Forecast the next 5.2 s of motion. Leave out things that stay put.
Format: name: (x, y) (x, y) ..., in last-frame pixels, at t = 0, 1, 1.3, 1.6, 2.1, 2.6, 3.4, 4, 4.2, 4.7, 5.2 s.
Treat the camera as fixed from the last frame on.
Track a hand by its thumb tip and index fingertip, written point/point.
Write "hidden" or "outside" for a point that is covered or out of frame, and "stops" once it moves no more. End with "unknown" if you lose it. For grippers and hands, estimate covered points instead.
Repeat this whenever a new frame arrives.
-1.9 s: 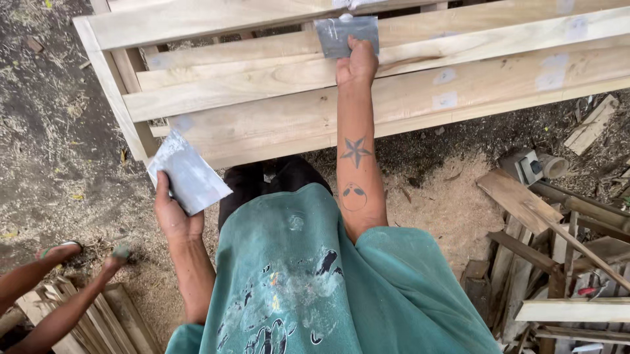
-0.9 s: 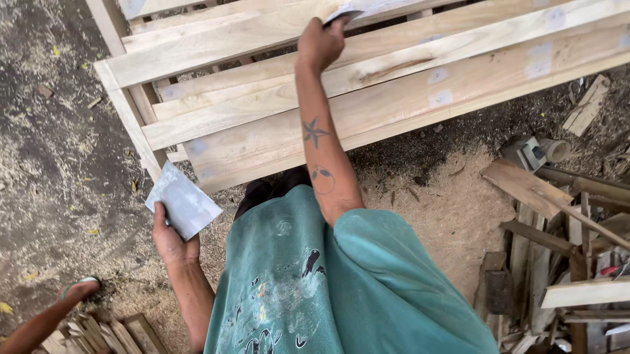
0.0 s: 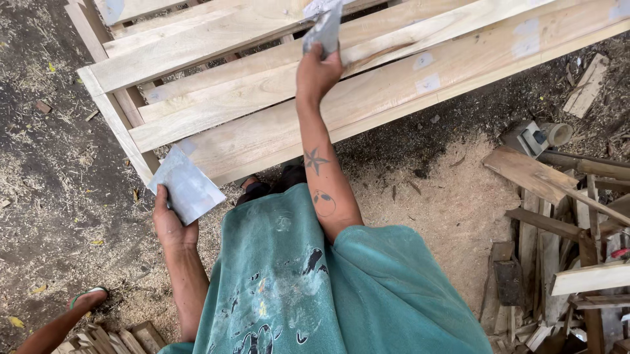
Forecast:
large rectangular metal putty plate: (186, 186) (176, 191) (171, 192) (171, 183) (169, 199) (162, 135) (144, 164) (150, 169) (85, 187) (150, 214) (147, 208)
small flat metal putty scraper: (324, 31) (312, 26) (300, 34) (333, 22) (284, 75) (215, 149) (262, 128) (232, 218) (279, 114) (316, 3) (331, 6)
left hand: (159, 186)/(170, 175) (148, 194)/(160, 184) (144, 192)/(156, 183) (142, 183)/(156, 172) (139, 201)/(153, 188) (132, 154)/(154, 133) (117, 191)/(153, 166) (118, 190)/(154, 172) (55, 225)/(78, 192) (122, 234)/(140, 215) (121, 228)/(138, 210)
right hand: (312, 44)/(315, 34) (290, 36)/(313, 22) (283, 43)/(303, 28) (328, 37)/(344, 22) outside (221, 155)/(215, 152) (264, 133)/(254, 131) (257, 194)/(233, 211) (286, 110)/(266, 117) outside (352, 20)/(322, 10)

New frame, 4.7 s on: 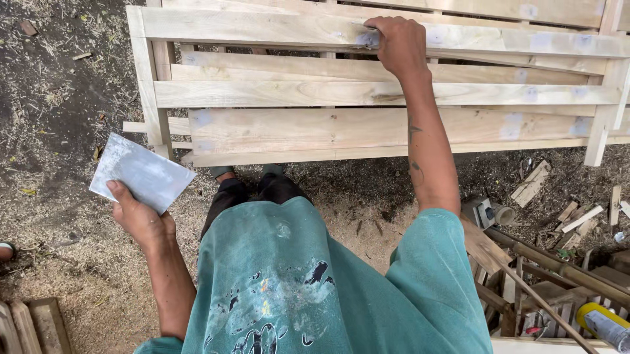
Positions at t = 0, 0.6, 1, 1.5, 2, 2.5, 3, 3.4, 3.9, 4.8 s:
large rectangular metal putty plate: (142, 174) (141, 167) (154, 164) (153, 168) (175, 159) (180, 161) (181, 156) (177, 156) (167, 160) (165, 154)
small flat metal putty scraper: (369, 39) (378, 47) (374, 57) (378, 55) (371, 39) (364, 52) (352, 63) (401, 59) (372, 58) (346, 44)
left hand: (107, 186)/(128, 172) (108, 179)/(129, 167) (122, 174)/(141, 162) (122, 177)/(142, 165) (144, 165)/(166, 157) (151, 164)/(171, 158) (149, 157)/(172, 152) (147, 157)/(166, 152) (136, 160)/(155, 154) (134, 154)/(153, 146)
right hand: (383, 33)/(369, 25) (390, 64)/(369, 47) (383, 77)/(365, 54) (394, 68)/(376, 52) (389, 45)/(373, 31) (361, 77)/(355, 51) (352, 82)/(342, 58) (395, 69)/(410, 61) (364, 61)/(371, 63) (323, 48)/(353, 43)

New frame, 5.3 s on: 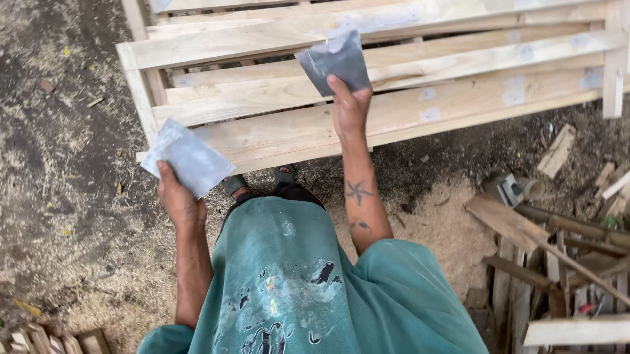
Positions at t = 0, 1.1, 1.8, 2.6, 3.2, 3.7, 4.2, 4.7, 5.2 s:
large rectangular metal putty plate: (187, 159) (158, 148) (172, 147) (183, 185) (191, 204) (197, 194) (194, 193) (191, 191) (193, 182)
small flat metal putty scraper: (335, 64) (273, 132) (246, 193) (394, 56) (348, 29) (356, 40) (354, 44) (351, 48) (328, 43)
left hand: (159, 163)/(175, 149) (133, 164)/(172, 160) (148, 159)/(182, 161) (157, 195)/(174, 185) (167, 213)/(183, 203) (173, 202)/(190, 193) (170, 200)/(185, 191) (165, 198)/(183, 190) (169, 184)/(189, 181)
right hand: (331, 79)/(340, 60) (282, 131)/(262, 122) (264, 184)/(248, 186) (394, 68)/(397, 53) (367, 22)/(363, 16) (367, 60)/(347, 42) (364, 65)/(344, 48) (360, 66)/(341, 52) (348, 50)/(328, 40)

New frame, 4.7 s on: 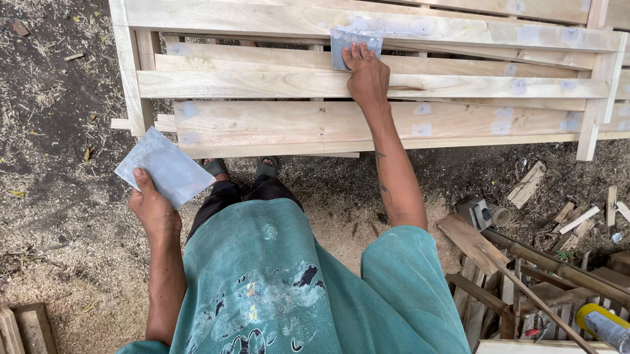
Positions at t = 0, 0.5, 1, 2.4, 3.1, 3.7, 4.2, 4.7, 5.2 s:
large rectangular metal putty plate: (164, 168) (168, 159) (174, 159) (139, 191) (4, 201) outside outside outside outside
small flat metal putty scraper: (355, 49) (334, 39) (311, 43) outside (158, 4) outside (88, 0) outside (130, 87)
left hand: (134, 171)/(156, 166) (141, 157)/(164, 157) (147, 160)/(167, 156) (107, 204)/(132, 189) outside/(2, 200) outside outside outside outside
right hand: (362, 69)/(345, 52) (353, 50)/(334, 36) (313, 67)/(298, 44) (295, 16)/(297, 5) (167, 1)/(171, 4) (125, 10)/outside (86, 29)/outside (115, 16)/outside (128, 92)/(124, 85)

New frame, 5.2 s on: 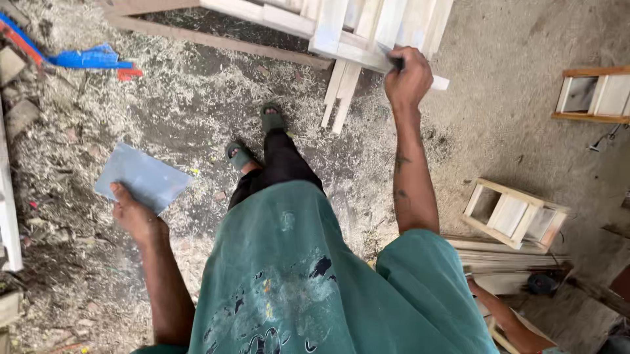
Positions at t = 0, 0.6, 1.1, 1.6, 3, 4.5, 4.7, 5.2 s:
large rectangular metal putty plate: (142, 180) (183, 88) (190, 83) (194, 50) (138, 110) outside outside outside
small flat metal putty scraper: (391, 56) (385, 77) (374, 66) (262, 88) (343, 80) outside outside outside
left hand: (112, 187)/(131, 183) (153, 89)/(169, 92) (157, 85)/(174, 89) (164, 63)/(198, 74) (97, 114)/(124, 108) outside outside outside
right hand: (393, 61)/(389, 60) (389, 72)/(385, 70) (377, 77)/(373, 72) (254, 100)/(260, 92) (323, 84)/(340, 81) outside outside outside

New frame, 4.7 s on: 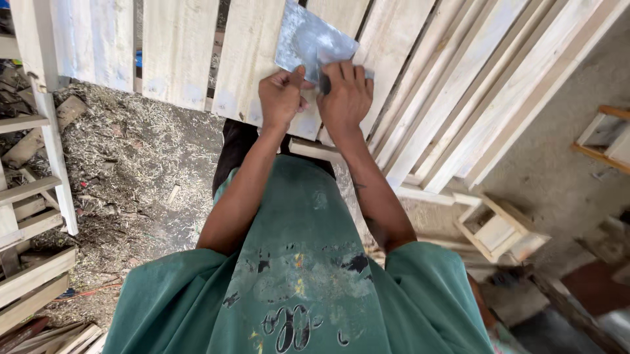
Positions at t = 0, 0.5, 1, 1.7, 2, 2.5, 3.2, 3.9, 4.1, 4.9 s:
large rectangular metal putty plate: (313, 44) (313, 32) (307, 45) (311, 52) (311, 52) (311, 52) (311, 52) (313, 56) (319, 38) (300, 41)
small flat metal putty scraper: (343, 79) (312, 86) (315, 57) (355, 118) (315, 139) (306, 142) (342, 133) (390, 123) (407, 107) (333, 51)
left hand: (301, 58)/(303, 77) (303, 61)/(308, 75) (302, 70)/(307, 85) (282, 85)/(268, 61) (273, 163)/(243, 85) (285, 200)/(257, 132) (298, 169)/(281, 106) (291, 74)/(293, 58) (297, 43)/(296, 49) (286, 57)/(282, 76)
right hand: (327, 94)/(325, 74) (321, 87)/(317, 69) (321, 69)/(317, 61) (363, 129)/(354, 111) (327, 145)/(315, 135) (323, 154)/(308, 143) (354, 143)/(342, 129) (392, 135)/(393, 114) (400, 124)/(414, 89) (318, 57)/(309, 29)

